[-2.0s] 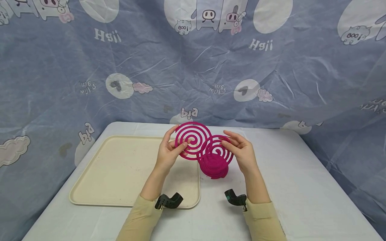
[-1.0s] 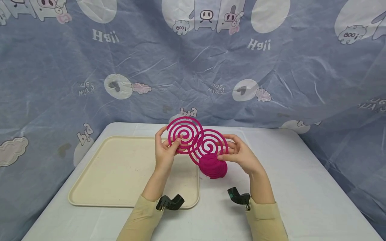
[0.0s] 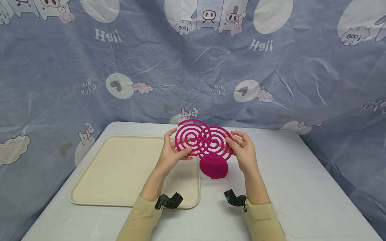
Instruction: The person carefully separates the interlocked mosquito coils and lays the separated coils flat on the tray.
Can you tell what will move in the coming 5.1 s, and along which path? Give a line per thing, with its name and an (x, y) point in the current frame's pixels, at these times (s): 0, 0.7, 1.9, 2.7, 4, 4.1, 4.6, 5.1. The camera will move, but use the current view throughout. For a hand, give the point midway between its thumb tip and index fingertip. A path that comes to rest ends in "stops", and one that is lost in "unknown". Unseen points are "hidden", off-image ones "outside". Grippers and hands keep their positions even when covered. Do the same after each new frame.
pink spiral mosquito coil: (192, 139) (188, 130) (194, 147) (191, 140) (183, 155) (183, 154) (182, 141) (179, 136)
pink spiral mosquito coil: (215, 143) (209, 138) (220, 148) (218, 143) (219, 148) (220, 148) (220, 144) (217, 143)
left hand: (187, 137) (181, 132) (185, 138) (185, 135) (184, 139) (183, 140) (171, 133) (172, 137)

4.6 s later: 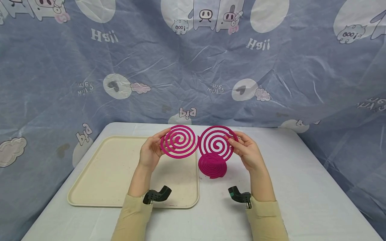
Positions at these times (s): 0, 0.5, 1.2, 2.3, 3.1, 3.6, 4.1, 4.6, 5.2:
pink spiral mosquito coil: (179, 141) (176, 136) (165, 136) (151, 147) stops
pink spiral mosquito coil: (217, 143) (214, 143) (200, 144) (183, 150) (178, 149) stops
left hand: (169, 133) (170, 137) (157, 134) (143, 143) (143, 142) (166, 134) (199, 145) (212, 153) (213, 155)
right hand: (234, 137) (231, 137) (215, 138) (195, 143) (199, 137) (215, 144) (229, 151) (230, 153) (225, 157)

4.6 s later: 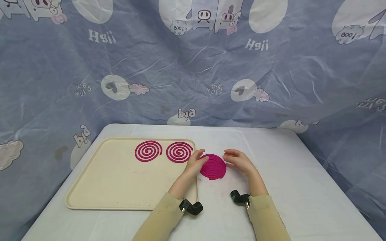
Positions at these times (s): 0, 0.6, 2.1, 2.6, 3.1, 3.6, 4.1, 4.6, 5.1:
pink spiral mosquito coil: (212, 167) (211, 167) (202, 149) (202, 146) (198, 147) (199, 147) (200, 149) stops
pink spiral mosquito coil: (212, 167) (211, 167) (202, 149) (202, 146) (198, 147) (199, 147) (200, 149) stops
left hand: (211, 154) (212, 156) (193, 146) (198, 147) (200, 147) (202, 147) stops
right hand: (229, 154) (224, 158) (215, 147) (213, 146) (204, 147) (205, 146) (206, 148) stops

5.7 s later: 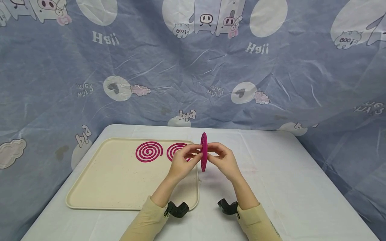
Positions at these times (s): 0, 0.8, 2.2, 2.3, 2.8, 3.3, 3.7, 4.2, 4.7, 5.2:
pink spiral mosquito coil: (204, 152) (204, 154) (202, 157) (202, 157) (203, 158) (200, 160) (196, 159) (192, 163) (191, 176) (191, 163)
pink spiral mosquito coil: (204, 152) (205, 154) (207, 156) (207, 157) (206, 158) (207, 160) (208, 157) (209, 162) (209, 173) (209, 160)
left hand: (207, 151) (206, 151) (204, 152) (204, 152) (205, 155) (203, 156) (199, 155) (196, 155) (193, 166) (192, 153)
right hand: (209, 151) (210, 151) (211, 150) (211, 150) (210, 151) (211, 152) (214, 150) (215, 150) (218, 160) (221, 149)

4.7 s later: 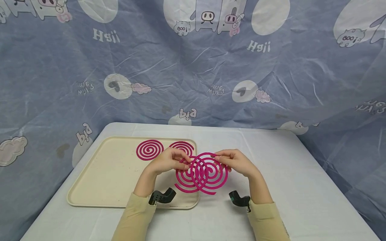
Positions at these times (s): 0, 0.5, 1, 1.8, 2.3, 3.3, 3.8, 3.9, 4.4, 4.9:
pink spiral mosquito coil: (192, 174) (192, 161) (190, 149) (193, 157) (191, 147) (193, 157) (190, 144) (192, 145) (191, 162) (192, 148)
pink spiral mosquito coil: (210, 172) (209, 159) (208, 147) (210, 155) (209, 146) (212, 159) (212, 145) (213, 148) (212, 165) (212, 151)
left hand: (194, 165) (193, 152) (188, 141) (196, 149) (192, 140) (197, 151) (192, 137) (193, 139) (197, 155) (194, 142)
right hand: (219, 158) (222, 147) (224, 142) (221, 150) (223, 143) (222, 155) (224, 143) (223, 145) (220, 158) (222, 146)

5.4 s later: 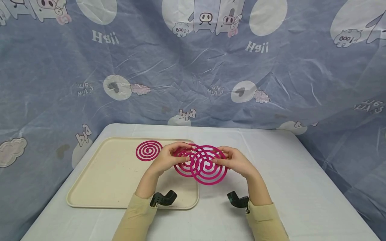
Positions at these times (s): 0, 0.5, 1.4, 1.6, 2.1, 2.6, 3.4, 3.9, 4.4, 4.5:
pink spiral mosquito coil: (189, 161) (190, 154) (191, 154) (192, 161) (192, 153) (192, 143) (193, 153) (193, 145) stops
pink spiral mosquito coil: (209, 165) (209, 160) (211, 155) (213, 165) (214, 156) (214, 146) (213, 165) (215, 148) stops
left hand: (195, 152) (193, 148) (194, 147) (198, 155) (197, 147) (193, 139) (198, 151) (196, 143) stops
right hand: (217, 158) (218, 155) (222, 151) (221, 158) (223, 151) (225, 141) (219, 157) (224, 143) stops

